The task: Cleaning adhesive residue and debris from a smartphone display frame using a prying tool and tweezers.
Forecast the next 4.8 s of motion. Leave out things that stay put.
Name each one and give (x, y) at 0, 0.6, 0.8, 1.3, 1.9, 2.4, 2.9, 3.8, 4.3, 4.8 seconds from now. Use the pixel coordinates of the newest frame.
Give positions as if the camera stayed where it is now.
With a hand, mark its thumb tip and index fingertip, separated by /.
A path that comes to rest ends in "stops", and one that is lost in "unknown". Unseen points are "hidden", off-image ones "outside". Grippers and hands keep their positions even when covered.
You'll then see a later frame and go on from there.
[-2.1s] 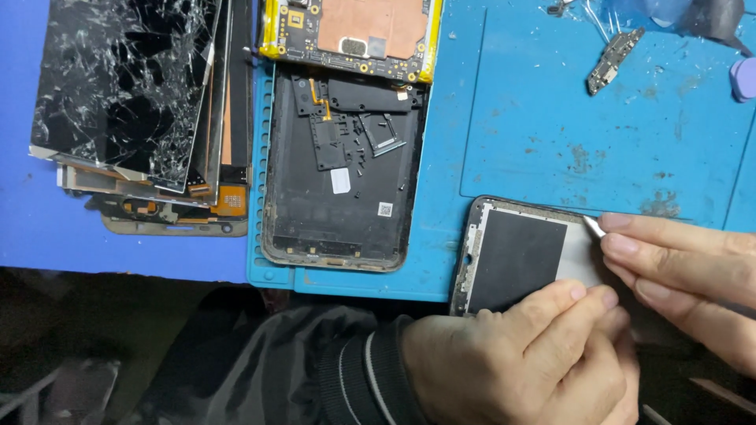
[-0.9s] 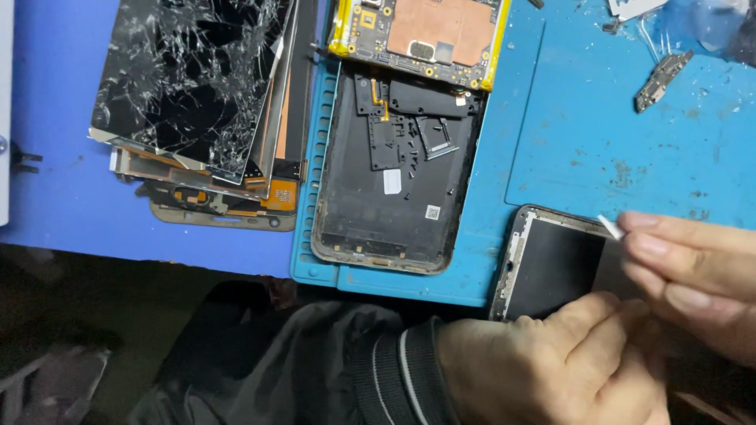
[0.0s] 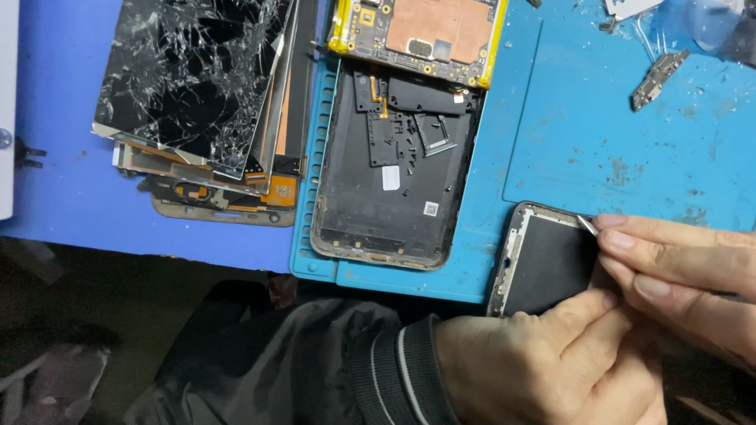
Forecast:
smartphone display frame: (588, 272) (617, 274) (611, 270) (598, 267) (598, 266) (594, 265) (594, 269) (568, 268) (585, 264) (570, 268)
metal scalpel-style prying tool: (591, 228) (702, 236) (639, 246) (603, 235) (604, 231) (599, 230) (598, 231) (560, 219) (583, 221) (568, 218)
left hand: (648, 350)/(643, 345) (651, 356)/(647, 334) (649, 346)/(646, 339) (651, 352)/(643, 346) (644, 348)/(643, 343) (642, 350)/(642, 341) (636, 357)/(636, 343) (635, 356)/(628, 345) (634, 356)/(619, 349) (637, 351)/(626, 347)
right hand: (650, 285)/(620, 251) (714, 281)/(704, 244) (664, 298)/(663, 280) (644, 313)/(643, 299) (643, 304)/(636, 290) (638, 301)/(636, 292) (630, 305)/(637, 295) (600, 291)/(601, 284) (607, 306)/(615, 285) (601, 290)/(598, 283)

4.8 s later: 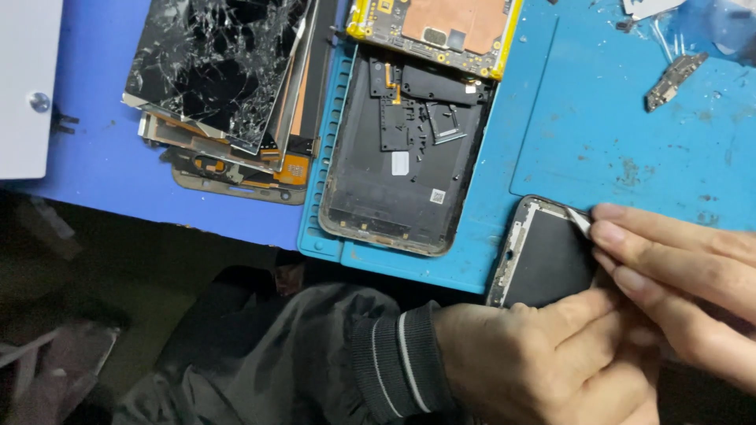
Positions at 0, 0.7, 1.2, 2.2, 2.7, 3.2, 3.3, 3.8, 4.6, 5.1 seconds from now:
smartphone display frame: (584, 273) (574, 272) (573, 276) (569, 277) (571, 280) (601, 269) (600, 266) (591, 279) (569, 280) (580, 276)
metal scalpel-style prying tool: (584, 224) (558, 215) (556, 214) (553, 219) (552, 218) (667, 214) (643, 199) (606, 235) (555, 231) (570, 218)
left hand: (648, 358)/(636, 354) (641, 348)/(634, 347) (646, 350)/(638, 354) (633, 352)/(639, 356) (647, 361)/(637, 355) (652, 367)/(633, 355) (655, 368)/(631, 355) (654, 358)/(654, 352) (649, 355)/(642, 357) (653, 364)/(654, 360)
right hand: (614, 298)/(611, 290) (591, 273)/(602, 283) (593, 274)/(607, 290) (596, 280)/(605, 294) (583, 277)/(608, 299) (668, 242)/(646, 242) (661, 244)/(643, 214) (638, 261)/(616, 247) (587, 296)/(592, 285) (596, 293)/(591, 271)

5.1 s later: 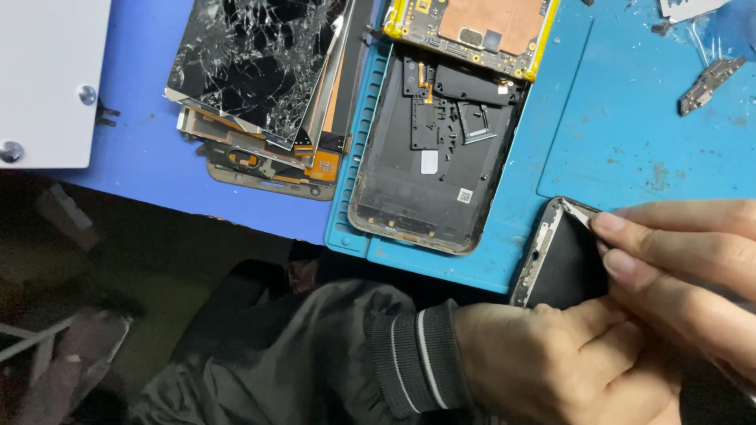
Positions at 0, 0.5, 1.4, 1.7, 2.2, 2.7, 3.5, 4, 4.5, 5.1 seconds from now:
smartphone display frame: (592, 276) (591, 276) (588, 273) (585, 275) (585, 276) (586, 277) (591, 277) (589, 275) (601, 272) (668, 283)
metal scalpel-style prying tool: (584, 218) (582, 222) (577, 215) (570, 222) (568, 221) (570, 223) (578, 215) (578, 213) (593, 219) (676, 268)
left hand: (663, 366)/(665, 362) (675, 358)/(644, 364) (662, 362)/(656, 356) (665, 354)/(651, 358) (666, 354)/(654, 353) (662, 361)/(650, 360) (676, 339)/(667, 341) (671, 353)/(657, 353) (669, 375)/(653, 366) (707, 360)/(710, 349)
right hand: (607, 294)/(602, 271) (605, 301)/(614, 286) (610, 286)/(603, 268) (604, 297)/(607, 282) (601, 288)/(609, 279) (607, 298)/(612, 285) (599, 264)/(626, 274) (606, 281)/(620, 272) (622, 290)/(636, 273) (697, 355)/(702, 320)

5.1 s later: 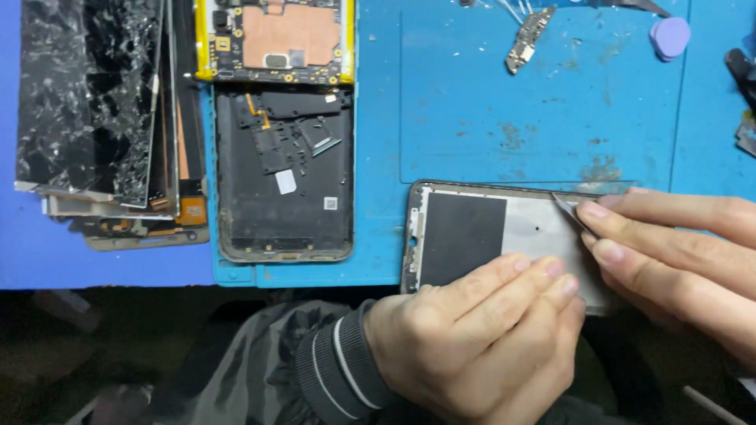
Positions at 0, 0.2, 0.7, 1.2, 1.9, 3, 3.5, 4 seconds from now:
smartphone display frame: (529, 242) (538, 240) (552, 245) (562, 244) (543, 248) (542, 245) (549, 244) (555, 246)
metal scalpel-style prying tool: (572, 214) (615, 218) (678, 234) (660, 220) (696, 341) (664, 218) (673, 229) outside
left hand: (573, 312)/(575, 300) (583, 310)/(588, 297) (589, 302)/(597, 302) (602, 304)/(612, 303) (599, 303)/(603, 299) (590, 293)/(594, 305) (593, 284)/(600, 304) (597, 296)/(607, 304)
right hand: (610, 295)/(602, 260) (634, 292)/(635, 265) (672, 293)/(681, 269) (661, 282)/(669, 268) (661, 265)/(680, 278) (665, 268)/(681, 263) (661, 258)/(681, 266) (748, 269)/outside

